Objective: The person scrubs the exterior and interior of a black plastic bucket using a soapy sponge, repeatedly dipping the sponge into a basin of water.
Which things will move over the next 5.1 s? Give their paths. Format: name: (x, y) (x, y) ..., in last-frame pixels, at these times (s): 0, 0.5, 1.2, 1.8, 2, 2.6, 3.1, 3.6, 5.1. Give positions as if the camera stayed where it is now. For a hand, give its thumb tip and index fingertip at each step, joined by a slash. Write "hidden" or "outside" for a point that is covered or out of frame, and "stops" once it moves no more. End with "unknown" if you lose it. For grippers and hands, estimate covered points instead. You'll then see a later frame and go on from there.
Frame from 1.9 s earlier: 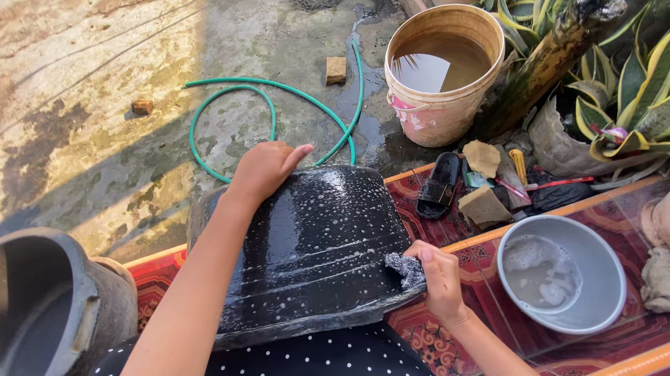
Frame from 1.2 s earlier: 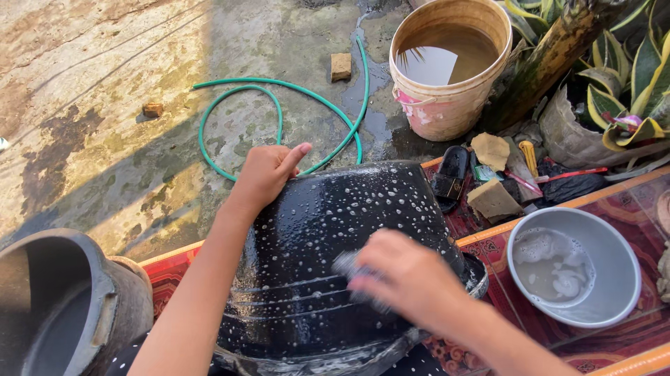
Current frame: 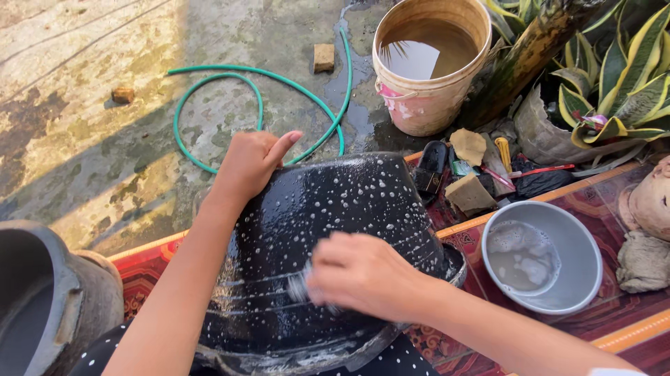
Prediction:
black plastic tub: (319, 261) (317, 262) (317, 257) (304, 251) (278, 238) (278, 255) (292, 278) (300, 280) (287, 293)
steel wool scouring pad: (307, 285) (369, 159) (382, 172) (400, 221) (359, 235) (306, 224) (270, 236) (269, 227) (374, 211)
left hand: (295, 136)/(278, 163) (288, 127)/(277, 163) (271, 125)/(264, 163) (264, 133)/(248, 155) (250, 131)/(234, 146) (244, 126)/(226, 159) (244, 149)/(233, 181) (253, 166)/(243, 198) (230, 192)/(218, 222)
right hand: (320, 305)/(323, 290) (371, 150)/(376, 153) (380, 162)/(390, 167) (393, 213)/(403, 216) (354, 236)/(365, 230) (304, 234)/(320, 230) (276, 245)/(289, 239) (277, 236)/(291, 233) (371, 194)/(377, 201)

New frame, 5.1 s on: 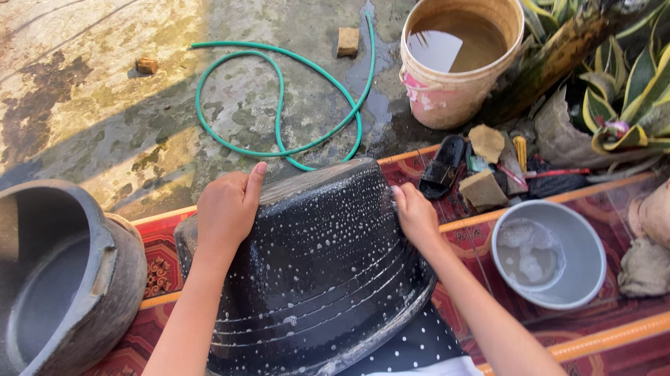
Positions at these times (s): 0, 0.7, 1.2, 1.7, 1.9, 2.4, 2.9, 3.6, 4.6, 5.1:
black plastic tub: (309, 269) (308, 271) (312, 268) (326, 268) (331, 265) (327, 262) (335, 260) (328, 262) stops
steel wool scouring pad: (396, 198) (379, 176) (354, 159) (358, 162) (330, 170) (380, 163) (385, 154) (321, 213) (319, 299) (376, 298)
left hand: (262, 168)/(247, 197) (273, 182)/(248, 208) (261, 180)/(250, 205) (244, 175)/(241, 198) (257, 171)/(253, 189) (358, 142)/(342, 155) (356, 138)/(343, 159) (360, 154)/(341, 164) (342, 153)/(334, 158) (345, 147)/(332, 163)
right hand: (395, 182)/(399, 190) (378, 167)/(382, 173) (353, 150)/(356, 155) (353, 155)/(364, 159) (322, 167)/(334, 166) (378, 161)/(384, 158) (388, 148)/(396, 152) (322, 222)/(336, 218) (332, 309)/(332, 301) (393, 307)/(387, 302)

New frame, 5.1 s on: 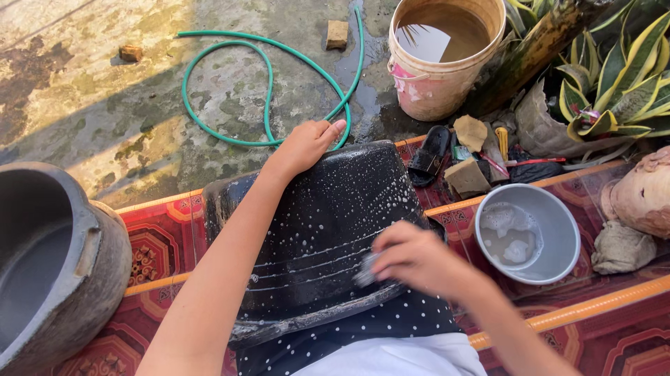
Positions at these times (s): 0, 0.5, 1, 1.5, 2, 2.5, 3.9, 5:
black plastic tub: (319, 242) (326, 243) (334, 240) (327, 246) (336, 244) (325, 251) (342, 245) (326, 242)
steel wool scouring pad: (370, 268) (407, 179) (394, 135) (361, 141) hidden hidden (314, 193) (367, 137)
left hand: (341, 126)/(328, 144) (348, 117)/(339, 137) (340, 107)/(337, 128) (322, 100)/(327, 110) (245, 96)/(267, 106) (257, 126)/(269, 134) (281, 163)/(272, 179) (333, 112)/(332, 140)
right hand: (386, 277)/(380, 272) (407, 163)/(411, 169) (400, 128)/(402, 133) (366, 137)/(368, 141) (266, 170)/(273, 164) (326, 143)/(339, 152) (314, 207)/(324, 198) (370, 132)/(379, 135)

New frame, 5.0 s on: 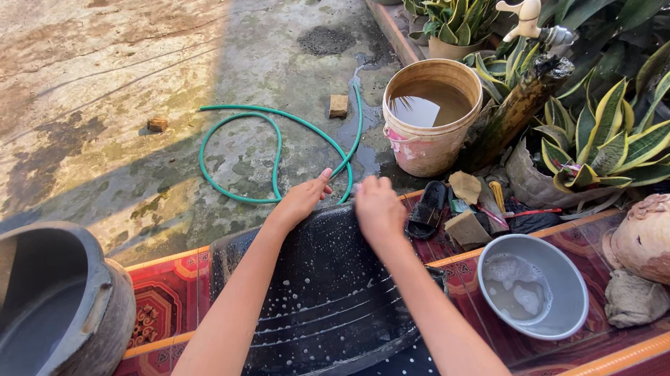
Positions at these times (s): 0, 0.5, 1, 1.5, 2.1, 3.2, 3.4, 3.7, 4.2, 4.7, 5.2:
black plastic tub: (322, 290) (323, 285) (318, 287) (325, 285) (331, 285) (332, 276) (326, 276) (324, 281) (317, 287) (321, 285) (322, 282)
steel wool scouring pad: (357, 191) (389, 200) (359, 236) (309, 343) (326, 225) (335, 226) (337, 226) (409, 233) (382, 304) (361, 332) (309, 341)
left hand: (326, 171)/(327, 194) (326, 171)/(325, 194) (322, 166)/(328, 190) (326, 168)/(329, 192) (331, 172)/(333, 194) (335, 171)/(333, 182) (328, 168)/(327, 184) (334, 169)/(327, 185) (329, 170)/(324, 187) (335, 168)/(328, 186) (339, 168)/(331, 183)
right hand: (359, 187)/(368, 189) (387, 190)/(393, 194) (361, 230)/(369, 231) (340, 347)/(321, 351) (330, 234)/(338, 226) (328, 208)/(338, 206) (341, 218)/(353, 218) (409, 226)/(415, 232) (394, 312)/(389, 306) (382, 338)/(372, 338) (325, 349)/(316, 345)

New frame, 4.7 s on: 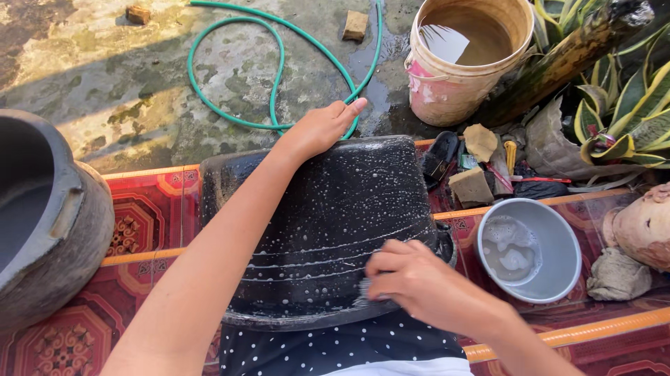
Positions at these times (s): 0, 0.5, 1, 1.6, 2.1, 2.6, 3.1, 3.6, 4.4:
steel wool scouring pad: (370, 291) (314, 297) (367, 281) (346, 255) (298, 194) (418, 165) (402, 143) (412, 229) (437, 224)
left hand: (359, 103)/(344, 125) (362, 104)/(346, 122) (354, 120)/(364, 109) (356, 110)/(342, 126) (353, 115)/(339, 136) (353, 109)/(342, 131) (347, 109)/(338, 131) (354, 110)/(342, 130) (357, 112)/(342, 126)
right hand: (392, 301)/(381, 300) (330, 307)/(321, 302) (384, 291)/(371, 290) (359, 264)/(357, 255) (309, 202)/(319, 199) (422, 153)/(423, 159) (407, 134)/(407, 140) (414, 249)/(422, 231) (434, 241)/(439, 219)

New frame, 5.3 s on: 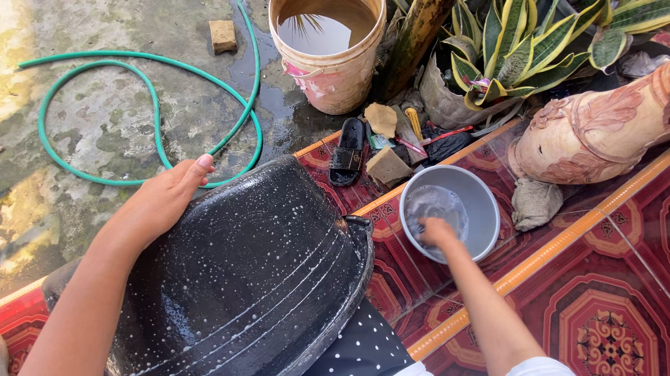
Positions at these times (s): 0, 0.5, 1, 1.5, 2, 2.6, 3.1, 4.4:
black plastic tub: (225, 274) (225, 275) (229, 288) (237, 295) (234, 296) (242, 290) (238, 296) (231, 300)
steel wool scouring pad: (421, 227) (415, 254) (423, 220) (200, 298) (225, 233) (175, 256) (293, 170) (346, 247)
left hand: (204, 160)/(206, 171) (204, 158)/(205, 170) (203, 160)/(203, 171) (209, 157)/(214, 169) (217, 163)/(225, 139) (186, 138)/(224, 162) (190, 145)/(219, 167) (221, 171)/(217, 164)
right hand: (422, 235)/(421, 219) (420, 262)/(415, 250) (414, 217)/(421, 206) (211, 313)/(205, 294) (220, 232)/(237, 221) (180, 278)/(190, 263) (288, 156)/(298, 157) (344, 240)/(349, 235)

